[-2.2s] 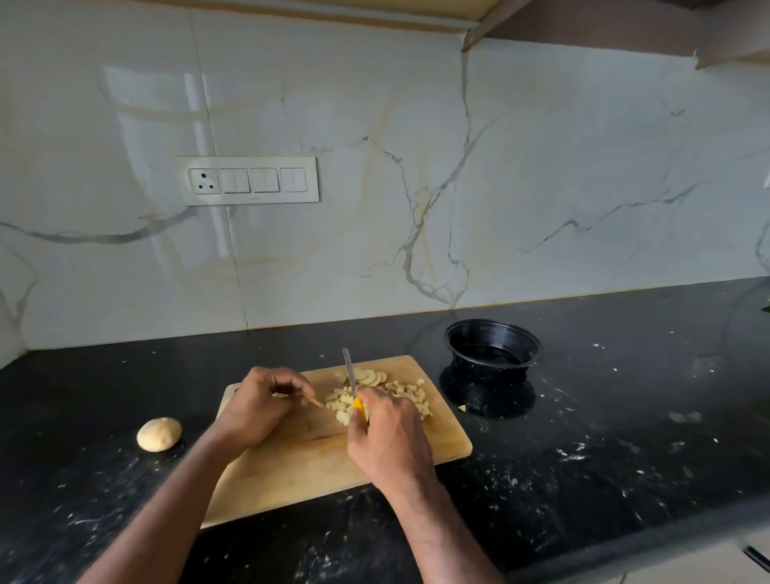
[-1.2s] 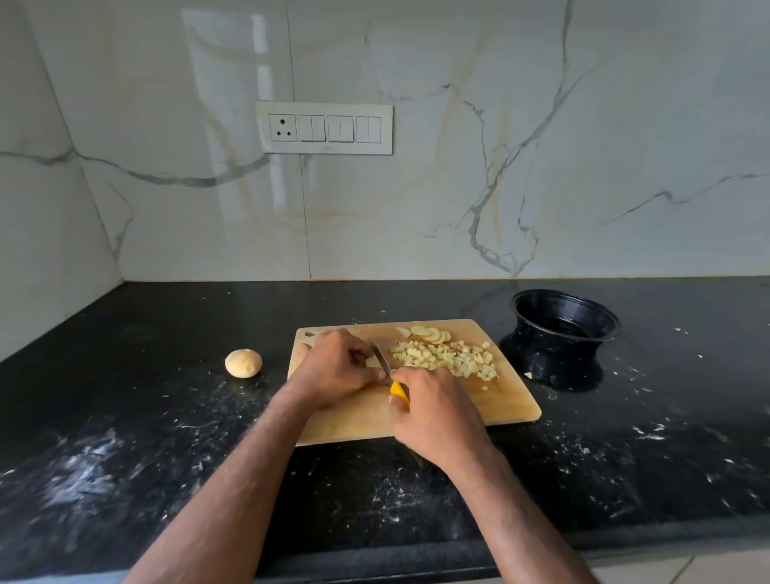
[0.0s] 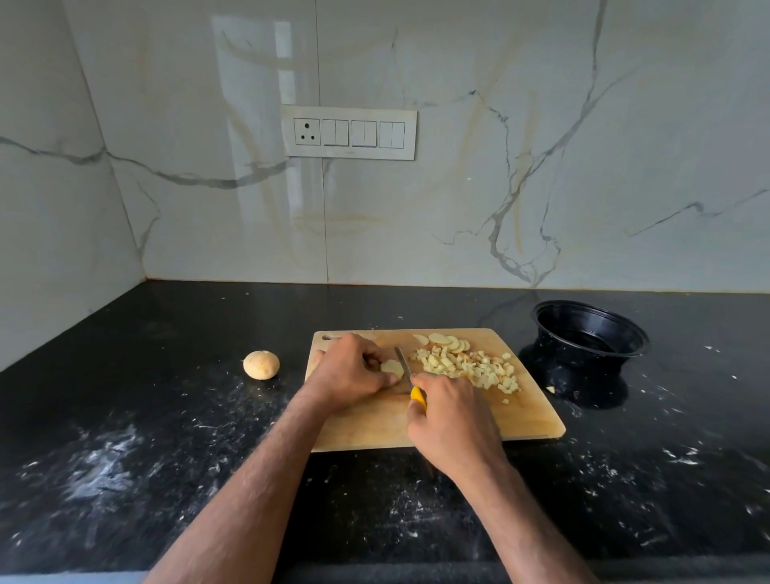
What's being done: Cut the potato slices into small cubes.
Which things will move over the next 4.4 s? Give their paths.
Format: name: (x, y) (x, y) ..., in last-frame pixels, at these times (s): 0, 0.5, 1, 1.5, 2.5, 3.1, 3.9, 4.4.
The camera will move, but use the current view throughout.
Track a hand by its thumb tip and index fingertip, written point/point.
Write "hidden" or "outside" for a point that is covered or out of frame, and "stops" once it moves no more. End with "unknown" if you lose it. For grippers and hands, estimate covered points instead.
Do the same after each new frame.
small knife with yellow handle: (414, 387) (408, 379) (410, 387) (422, 404) (402, 383) (427, 414) (400, 386) (401, 387)
left hand: (398, 373)/(390, 364) (399, 370)/(389, 357) (397, 370)/(390, 352) (394, 372)/(412, 359) (394, 374)/(386, 332) (390, 370)/(395, 360) (385, 375)/(378, 345) (383, 372)/(381, 347)
right hand: (410, 392)/(407, 365) (405, 387)/(403, 366) (406, 394)/(402, 368) (421, 415)/(414, 384) (400, 387)/(398, 366) (431, 430)/(431, 421) (398, 390)/(397, 368) (397, 395)/(398, 370)

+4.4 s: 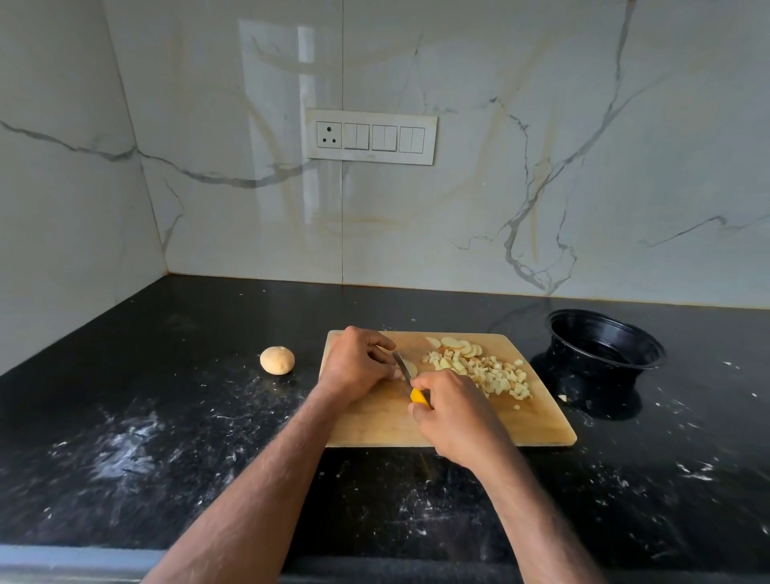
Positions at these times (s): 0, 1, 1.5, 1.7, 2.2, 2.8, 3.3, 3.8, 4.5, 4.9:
small knife with yellow handle: (413, 388) (458, 358) (446, 381) (442, 383) (438, 389) (420, 394) (406, 382) (413, 396) (401, 383) (403, 390)
pale potato slice: (405, 368) (410, 365) (408, 365) (403, 368) (395, 369) (392, 370) (390, 368) stops
left hand: (396, 373)/(394, 348) (420, 367)/(395, 358) (404, 371)/(403, 362) (399, 373)/(405, 369) (397, 375)/(391, 363) (393, 373)/(390, 358) (393, 372)/(387, 358) stops
right hand: (409, 395)/(411, 371) (453, 370)/(454, 346) (439, 389)/(442, 363) (436, 391)/(438, 362) (431, 398)/(431, 371) (416, 404)/(410, 377) (401, 389)/(401, 367) (415, 411)/(407, 403) (397, 389)/(397, 367) (399, 397)/(398, 373)

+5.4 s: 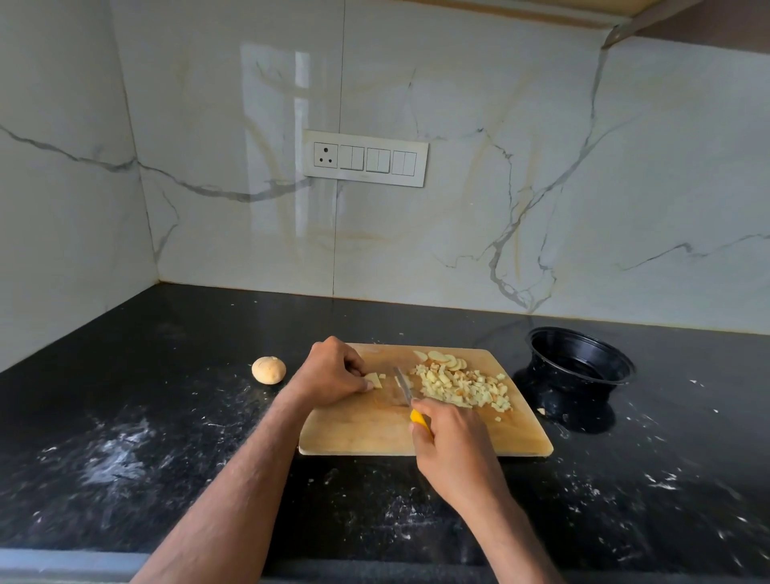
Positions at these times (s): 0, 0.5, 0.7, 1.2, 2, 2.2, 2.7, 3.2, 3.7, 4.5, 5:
small knife with yellow handle: (413, 408) (383, 395) (382, 395) (405, 408) (376, 397) (380, 408) (389, 400) (421, 403) (409, 403) (415, 376) (475, 371)
left hand: (371, 386)/(371, 376) (368, 384)/(368, 375) (367, 383)/(368, 374) (363, 384)/(367, 373) (363, 378)/(367, 376) (363, 379)/(367, 376) (351, 358)/(359, 362) (371, 369)/(376, 369) (399, 389)/(387, 379) (374, 368)/(383, 374) (419, 347)/(431, 349)
right hand: (408, 419)/(406, 396) (380, 399)/(381, 378) (378, 401)/(379, 381) (400, 418)/(400, 391) (373, 403)/(375, 380) (376, 418)/(375, 395) (384, 410)/(385, 384) (419, 402)/(417, 389) (408, 405)/(407, 391) (409, 382)/(412, 359) (471, 377)/(473, 364)

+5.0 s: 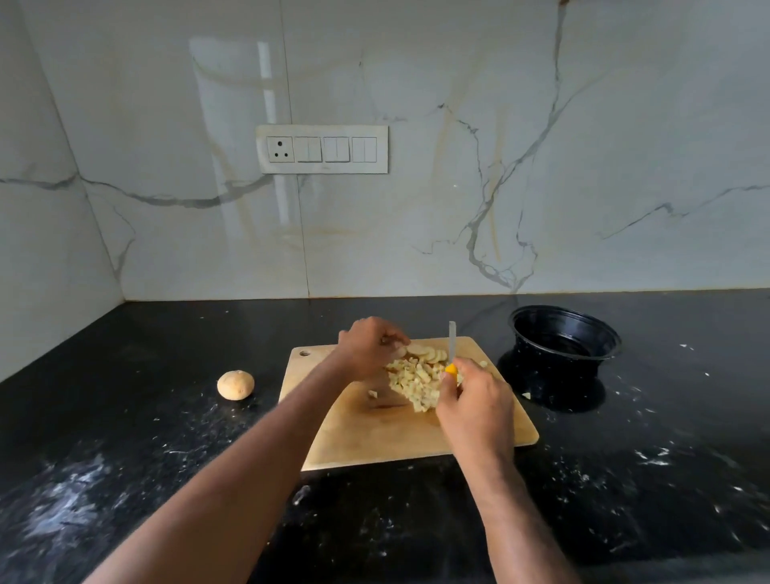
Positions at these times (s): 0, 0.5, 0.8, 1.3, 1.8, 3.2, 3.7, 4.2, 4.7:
small knife with yellow handle: (451, 362) (453, 365) (436, 369) (405, 380) (387, 392) (396, 395) (389, 398) (391, 398) (392, 390)
round potato slice: (421, 352) (434, 350) (416, 346) (360, 358) (353, 361) (337, 367) (323, 394) (323, 394) (336, 399)
thin potato slice: hidden hidden hidden (340, 364) (336, 366) hidden (333, 368) (325, 368) hidden
left hand: (394, 343)/(408, 343) (415, 349)/(448, 355) (406, 351)/(420, 344) (349, 356)/(363, 353) (348, 352)/(353, 351) (343, 353)/(355, 350) (341, 355)/(337, 349) (337, 381)/(348, 377) (373, 397)/(359, 388)
right hand: (447, 370)/(449, 356) (445, 373)/(449, 354) (427, 376)/(432, 353) (398, 388)/(400, 369) (383, 404)/(381, 383) (390, 402)/(387, 385) (380, 406)/(384, 380) (379, 410)/(386, 373) (383, 403)/(388, 366)

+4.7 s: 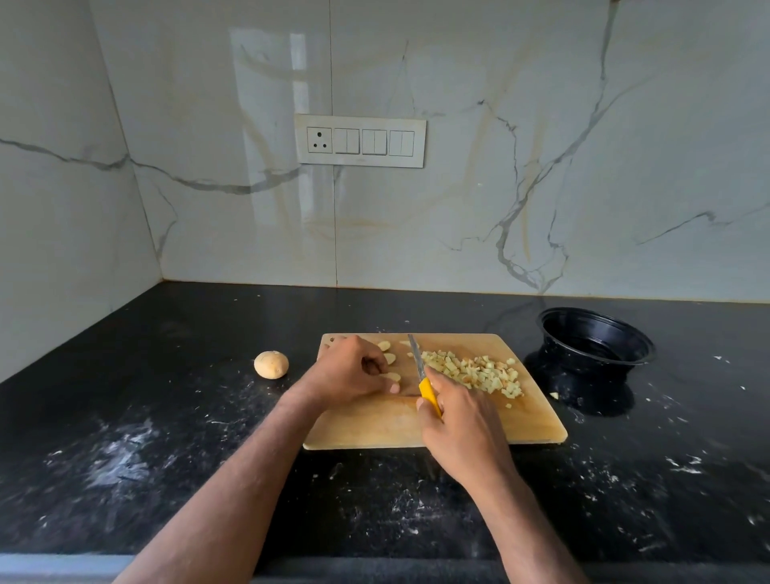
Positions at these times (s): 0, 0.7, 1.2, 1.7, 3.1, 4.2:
small knife with yellow handle: (423, 379) (413, 394) (423, 414) (430, 394) (426, 426) (406, 411)
left hand: (403, 386)/(390, 376) (407, 384)/(401, 373) (402, 386)/(413, 368) (400, 386)/(404, 354) (398, 381)/(393, 344) (390, 383)/(404, 373)
right hand: (415, 391)/(420, 356) (410, 413)/(403, 374) (423, 433)/(412, 389) (428, 406)/(422, 371) (425, 437)/(417, 394) (400, 425)/(398, 385)

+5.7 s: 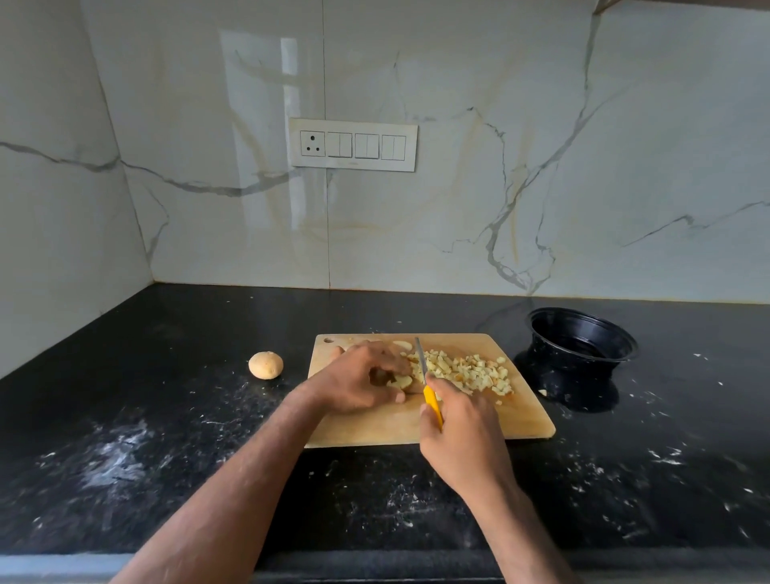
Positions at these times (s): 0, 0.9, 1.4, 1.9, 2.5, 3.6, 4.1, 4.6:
small knife with yellow handle: (427, 385) (433, 388) (430, 390) (409, 399) (406, 389) (410, 411) (403, 394) (396, 399)
left hand: (406, 395)/(412, 372) (414, 375)/(404, 378) (389, 392)/(409, 376) (394, 387)/(392, 378) (393, 384)/(391, 371) (395, 383)/(391, 366) (391, 382)/(386, 368) (385, 380)/(384, 367)
right hand: (420, 401)/(420, 366) (421, 403)/(426, 366) (418, 407)/(424, 367) (407, 417)/(399, 387) (402, 406)/(394, 381) (403, 429)/(398, 399) (394, 408)/(393, 376) (389, 412)/(388, 380)

